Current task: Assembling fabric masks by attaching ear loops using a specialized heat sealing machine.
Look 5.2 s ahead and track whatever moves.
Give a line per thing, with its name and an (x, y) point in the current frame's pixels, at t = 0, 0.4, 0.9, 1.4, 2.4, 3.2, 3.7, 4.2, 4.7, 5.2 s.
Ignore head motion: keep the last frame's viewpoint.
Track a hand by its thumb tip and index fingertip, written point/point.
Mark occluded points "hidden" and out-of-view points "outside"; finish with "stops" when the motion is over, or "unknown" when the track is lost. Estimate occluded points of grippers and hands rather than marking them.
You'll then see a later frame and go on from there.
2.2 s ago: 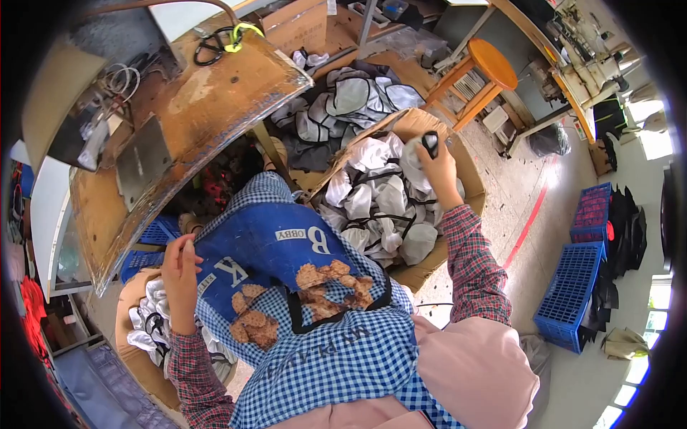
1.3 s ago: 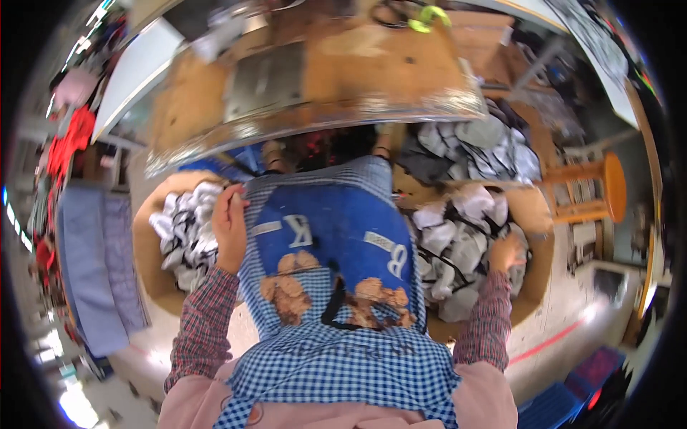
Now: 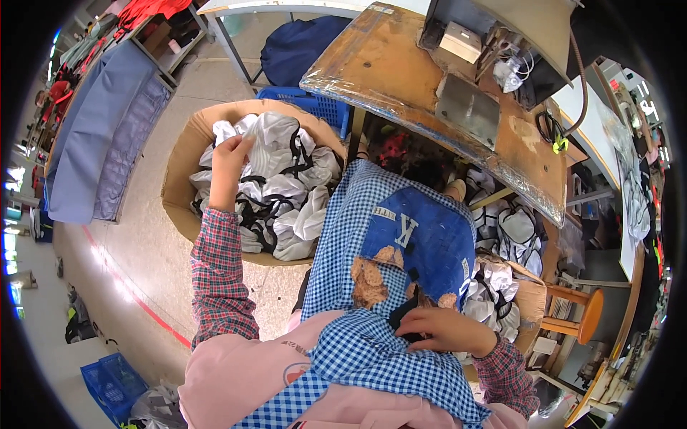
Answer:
white fabric mask with black trim: (268, 145) (305, 142) (360, 181) (393, 189) (377, 239) (428, 127) (435, 98) (436, 91) (434, 90) (432, 109)
left hand: (251, 140)/(252, 145) (272, 133)/(277, 133) (326, 162)/(337, 158) (405, 217)/(412, 163) (412, 238)/(419, 222) (461, 116)/(464, 114) (469, 82)/(469, 82) (465, 75)/(468, 75) (463, 78)/(468, 77) (462, 105)/(472, 99)
right hand: (412, 348)/(398, 332) (397, 329)/(392, 323) (397, 217)/(407, 188) (420, 215)/(420, 205) (441, 234)/(438, 221) (494, 136)/(493, 136) (499, 104)/(496, 103) (499, 99)/(495, 100) (505, 98)/(499, 99) (502, 112)/(493, 114)

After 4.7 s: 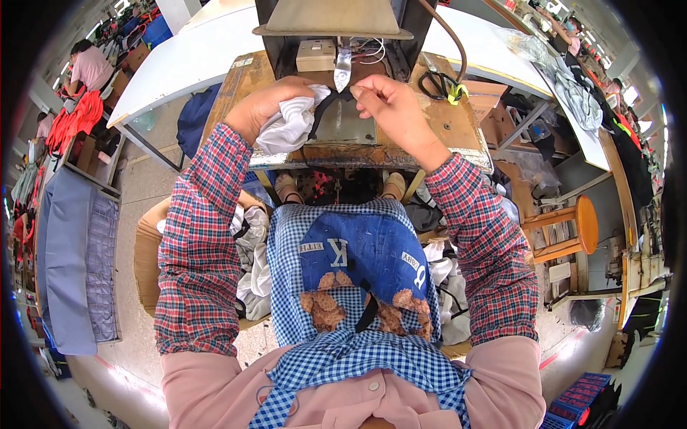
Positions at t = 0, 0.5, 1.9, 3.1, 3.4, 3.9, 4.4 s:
white fabric mask with black trim: (290, 123) (292, 143) (303, 225) (317, 143) stops
left hand: (310, 98)/(320, 91) (314, 125)/(328, 111) (318, 200)/(313, 195) (326, 98)/(331, 99) stops
right hand: (354, 92)/(353, 95) (354, 108)/(350, 113) (337, 179)/(338, 191) (350, 94)/(346, 104) (349, 92)/(346, 101) stops

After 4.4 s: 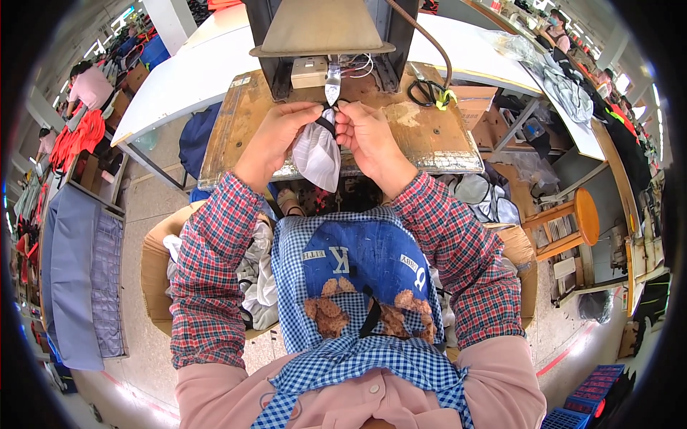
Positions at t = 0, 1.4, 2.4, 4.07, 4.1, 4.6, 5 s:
white fabric mask with black trim: (317, 152) (306, 174) (319, 153) (309, 164) (309, 162) (308, 145) (309, 147)
left hand: (320, 109)/(324, 109) (306, 124)/(318, 124) (311, 108)/(321, 105) (307, 125)/(315, 126) (307, 124)/(315, 125) (302, 106)/(306, 107) (304, 107)/(308, 109)
right hand: (343, 104)/(338, 111) (336, 127)/(332, 130) (340, 104)/(336, 110) (341, 143)/(320, 145) (340, 141)/(319, 144) (338, 129)/(320, 131) (341, 130)/(323, 132)

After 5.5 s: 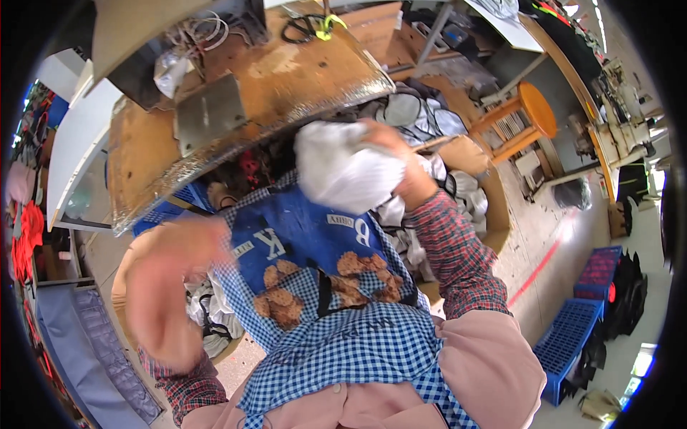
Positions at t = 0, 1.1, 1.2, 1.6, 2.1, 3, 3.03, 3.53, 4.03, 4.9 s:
white fabric mask with black trim: (346, 164) (409, 179) (410, 176) (406, 170) hidden hidden hidden hidden hidden hidden
white fabric mask with black trim: hidden hidden hidden (172, 259) (177, 257) (184, 228) (185, 229) (230, 271) (239, 276) (216, 271)
left hand: (206, 339)/(203, 243) (267, 189)/(260, 164) (211, 208)/(209, 194) (186, 286)/(177, 280) (182, 278)/(178, 280) (192, 253)/(194, 265) (195, 254)/(197, 265) (241, 268)/(220, 241) (239, 261)/(233, 252) (223, 250)/(224, 233)
right hand: (373, 136)/(358, 123) (403, 196)/(406, 183) (405, 194)/(407, 181) (415, 180)/(418, 167) (406, 180)/(403, 175) (214, 259)/(207, 244) (218, 256)/(211, 242) (246, 260)/(225, 249) (235, 237)/(225, 229) (251, 222)/(236, 219)

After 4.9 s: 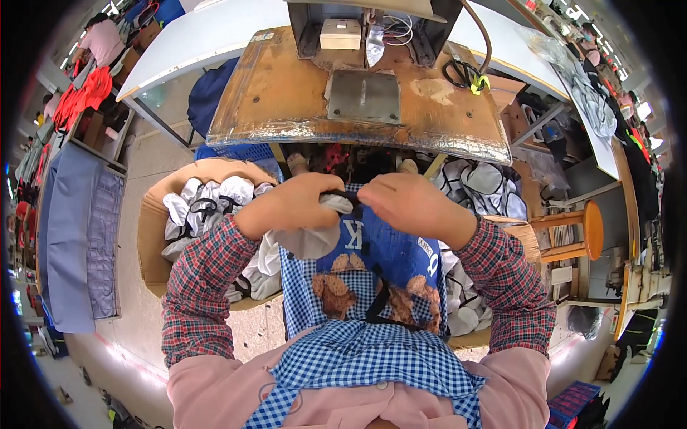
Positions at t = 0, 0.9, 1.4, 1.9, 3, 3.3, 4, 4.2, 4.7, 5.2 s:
white fabric mask with black trim: (308, 231) (312, 108) (315, 99) (313, 100) (353, 182) (338, 193) (324, 180) (326, 173) (335, 132) (340, 120)
left hand: (332, 216)/(338, 203) (335, 88)/(344, 88) (341, 79)/(345, 82) (338, 76)/(339, 71) (364, 177)/(368, 121) (341, 164)/(344, 139) (349, 153)/(347, 146) (350, 149)/(351, 141) (349, 98)/(353, 98) (352, 80)/(356, 81)
right hand: (376, 208)/(366, 198) (386, 87)/(385, 87) (387, 77)/(386, 76) (388, 76)/(385, 76) (361, 136)/(360, 150) (362, 149)/(359, 157) (368, 145)/(365, 147) (371, 138)/(371, 139) (379, 86)/(377, 97) (383, 74)/(378, 80)

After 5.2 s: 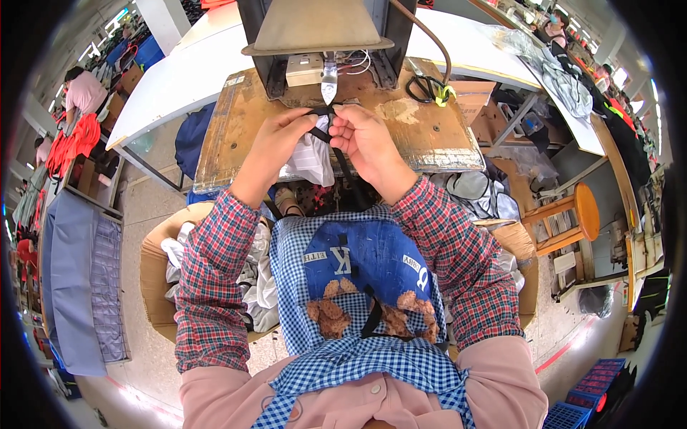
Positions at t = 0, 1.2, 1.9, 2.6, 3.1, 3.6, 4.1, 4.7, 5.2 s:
white fabric mask with black trim: (310, 156) (318, 153) (318, 151) (317, 151) (301, 169) (311, 205) (316, 215) (321, 222) (323, 225)
left hand: (312, 119)/(318, 117) (316, 116)/(322, 114) (315, 113)/(324, 116) (314, 113)/(321, 112) (300, 132)/(310, 132) (323, 169)/(317, 170) (329, 177)/(328, 182) (333, 184)/(335, 187) (334, 179)/(334, 190)
right hand: (341, 107)/(337, 114) (342, 101)/(339, 110) (345, 100)/(341, 108) (345, 97)/(342, 105) (337, 153)/(336, 156) (344, 166)/(345, 157) (356, 179)/(359, 167) (353, 179)/(360, 178) (357, 178)/(361, 176)

